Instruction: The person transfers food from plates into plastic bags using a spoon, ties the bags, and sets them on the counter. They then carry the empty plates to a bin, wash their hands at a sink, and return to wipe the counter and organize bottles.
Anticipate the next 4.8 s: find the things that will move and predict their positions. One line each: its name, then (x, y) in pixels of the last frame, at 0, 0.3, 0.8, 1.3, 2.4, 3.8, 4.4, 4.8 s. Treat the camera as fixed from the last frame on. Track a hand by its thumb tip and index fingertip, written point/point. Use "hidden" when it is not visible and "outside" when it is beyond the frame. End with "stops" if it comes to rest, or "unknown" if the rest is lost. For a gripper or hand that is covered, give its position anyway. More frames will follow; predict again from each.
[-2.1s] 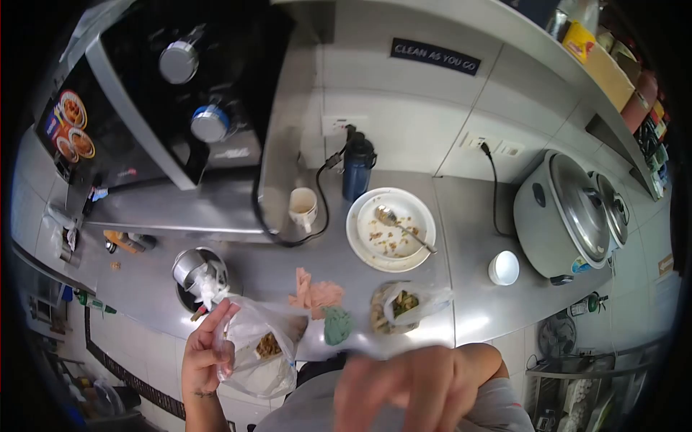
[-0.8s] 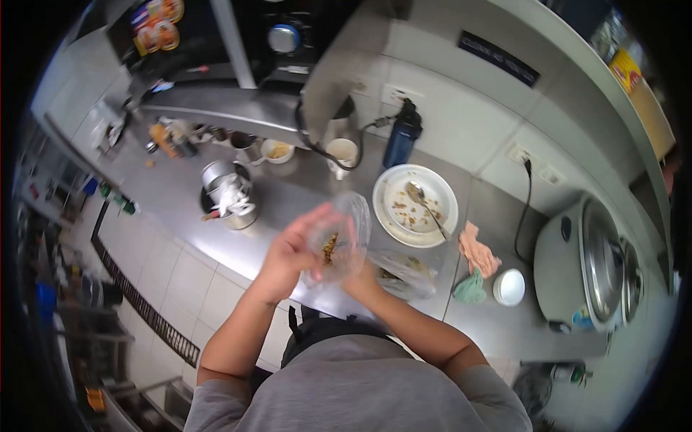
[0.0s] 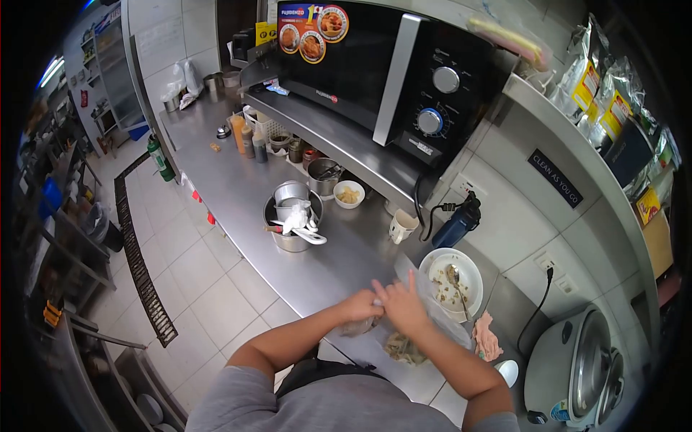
clear plastic bag of brown food: (360, 322) (364, 321) (402, 289) (362, 297) (361, 346) (364, 347) (363, 346) (369, 343)
left hand: (389, 311)/(383, 309) (362, 328)/(362, 319) (390, 278)/(393, 276) (360, 295)/(363, 295) (366, 327)/(366, 328) (368, 332)/(369, 329) (368, 336)/(367, 335) (371, 329)/(370, 331)
right hand: (389, 304)/(383, 289) (384, 310)/(384, 309) (354, 322)/(343, 320) (363, 301)/(364, 293) (365, 331)/(370, 329) (371, 332)/(372, 328) (372, 340)/(373, 336) (375, 341)/(379, 332)

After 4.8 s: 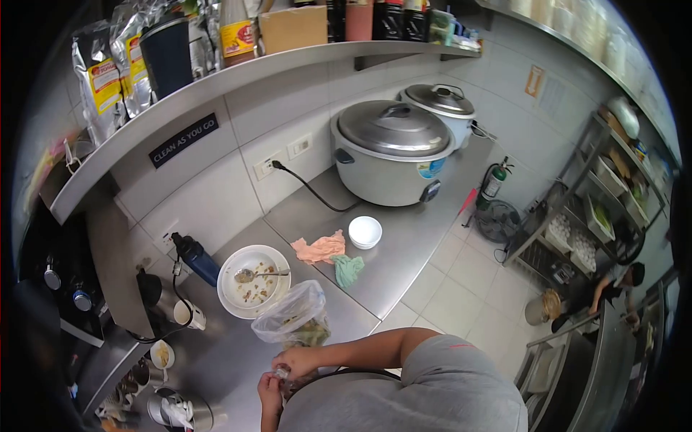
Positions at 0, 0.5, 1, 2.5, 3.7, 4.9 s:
clear plastic bag of brown food: (292, 380) (287, 386) (287, 390) (264, 368) stops
clear plastic bag of green vegetables: (294, 319) (294, 319) (294, 319) (293, 328) (318, 314) (322, 329)
left hand: (277, 377)/(279, 378) (270, 374)/(272, 377) (265, 372)/(269, 378) (307, 304)/(306, 305) (281, 314)/(279, 312) (306, 323)/(305, 319)
right hand: (289, 375)/(280, 370) (282, 379)/(275, 371) (284, 382)/(280, 374) (305, 314)/(277, 319) (301, 310)/(293, 310) (306, 321)/(305, 319)

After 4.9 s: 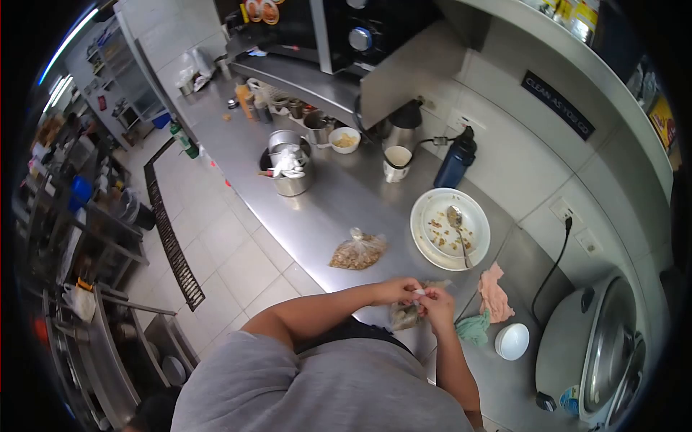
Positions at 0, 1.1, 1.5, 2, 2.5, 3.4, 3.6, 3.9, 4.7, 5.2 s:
clear plastic bag of green vegetables: (409, 310) (385, 276) stops
pink cloth: (494, 294) (423, 287) (446, 284) (446, 285) (520, 366) (387, 288) (387, 288) hidden hidden hidden
green cloth: (472, 328) (410, 319) (441, 314) (428, 314) (495, 387) (432, 325) (432, 325) (435, 315) hidden hidden
small empty white bowl: (512, 341) (512, 341) (514, 340) (519, 276) stops
stacked white plates with spoon: (450, 229) (450, 229) (450, 229) (450, 229) (450, 229) (443, 226) (446, 228) (429, 246) stops
left hand: (417, 295)/(421, 293) (385, 263)/(390, 256) (311, 268)/(316, 260) (351, 277)/(355, 267) (340, 267)/(345, 259) (244, 280)/(245, 275) (259, 307)/(259, 302) (258, 337)/(257, 335) (288, 392)/(286, 394) (299, 429)/(302, 428)
right hand: (419, 295)/(422, 294) (409, 302)/(415, 297) (524, 342)/(535, 353) (440, 305)/(453, 287) (510, 382)/(513, 379) (445, 263)/(448, 255) (451, 267)/(455, 257) (449, 272)/(447, 259) (372, 322)/(371, 316) (290, 381)/(290, 374)

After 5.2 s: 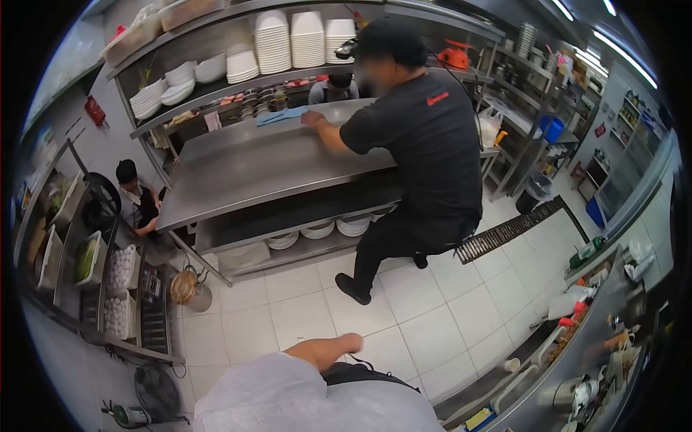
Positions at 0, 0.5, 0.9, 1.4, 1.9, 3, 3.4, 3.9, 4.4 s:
pink cloth: hidden (468, 354) (501, 354) (533, 353) (520, 373) outside outside outside outside
green cloth: hidden (469, 373) (475, 338) (497, 320) (466, 333) outside outside outside outside
small white bowl of yellow food: (568, 431) (568, 431) (568, 431) (568, 431) (568, 431) (568, 431) (568, 431) (568, 431) outside
left hand: (356, 347)/(354, 348) (477, 380)/(493, 355) (476, 342)/(484, 334) (515, 309)/(528, 310) (487, 325)/(480, 319) (461, 387)/(464, 384) (368, 331)/(363, 324) (526, 399)/(527, 397) (551, 431)/(557, 428)
right hand: (477, 412)/(473, 406) (490, 360)/(476, 346) (467, 362)/(464, 351) (514, 363)/(505, 351) (505, 366)/(500, 368) outside outside outside outside

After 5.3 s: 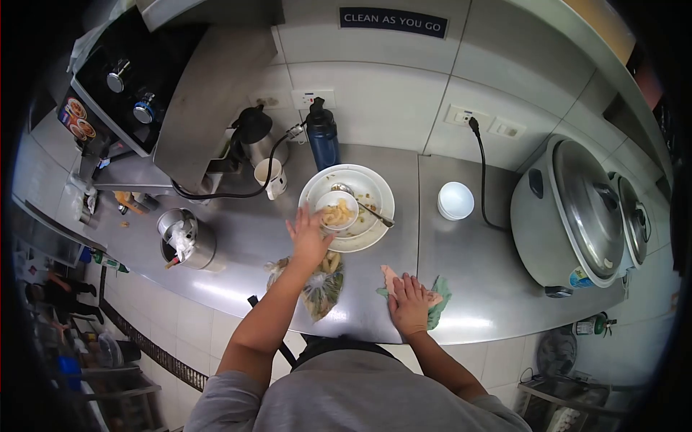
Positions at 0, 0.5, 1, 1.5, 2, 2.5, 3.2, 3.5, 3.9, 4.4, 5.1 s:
pink cloth: (402, 286) (382, 262) (382, 262) (382, 262) (382, 262) (382, 262) (382, 262) (382, 262) (382, 262) hidden hidden
green cloth: (436, 301) (438, 285) (438, 285) (438, 285) (438, 285) (438, 285) (438, 285) (438, 285) (438, 285) hidden hidden
stacked white plates with spoon: (348, 207) (348, 207) (348, 207) (348, 207) (348, 207) (348, 207) (344, 208) (336, 225) (227, 293) (138, 329) (95, 296)
small white bowl of yellow food: (336, 211) (336, 211) (336, 211) (319, 209) (298, 231) (235, 209) (220, 195) (220, 195) (220, 195) (220, 195) hidden
left hand: (332, 234)/(322, 213) (265, 275)/(248, 266) (298, 267)/(289, 249) (311, 219)/(309, 218) (291, 262)/(294, 255) (245, 219)/(234, 210) (295, 293)/(273, 271) (249, 333)/(235, 324) (251, 407)/(252, 408) (200, 403)/(202, 403) unknown
right hand: (393, 297)/(398, 280) (382, 239)/(382, 233) (368, 246)/(368, 251) (377, 250)/(374, 248) (382, 247)/(379, 242) (396, 258)/(395, 250) (371, 239)/(367, 224) (374, 261)/(371, 233) (260, 329)/(255, 296) (144, 343)/(141, 326) (91, 290)/(91, 285)

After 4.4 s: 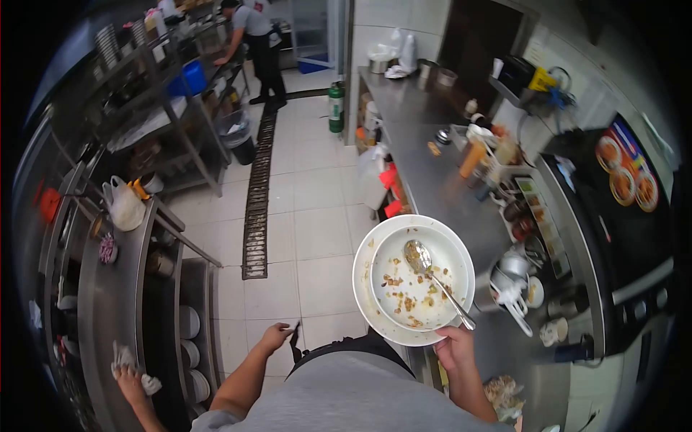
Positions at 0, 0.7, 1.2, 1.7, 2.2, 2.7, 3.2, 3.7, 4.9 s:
stacked white plates with spoon: (413, 280) (345, 131) (312, 84) (295, 59) (293, 50) (294, 50) (294, 48) stops
glass refrigerator door: (316, 32) (316, 32) (316, 32) (316, 32) (316, 32) (310, 20) outside outside hidden
left hand: (292, 332)/(288, 328) (282, 41)/(283, 6) (253, 10)/outside (247, 99)/(246, 97) (255, 49)/(252, 49) (301, 19)/(296, 23) (300, 16)/(304, 13) (287, 2)/outside outside
right hand: (440, 331)/(443, 305) (370, 135)/(367, 129) (324, 81)/(326, 81) (306, 54)/(306, 56) (301, 46)/(302, 48) (301, 47)/(301, 49) (302, 44)/(302, 46) (303, 38)/(303, 40) (306, 40)/(303, 42)

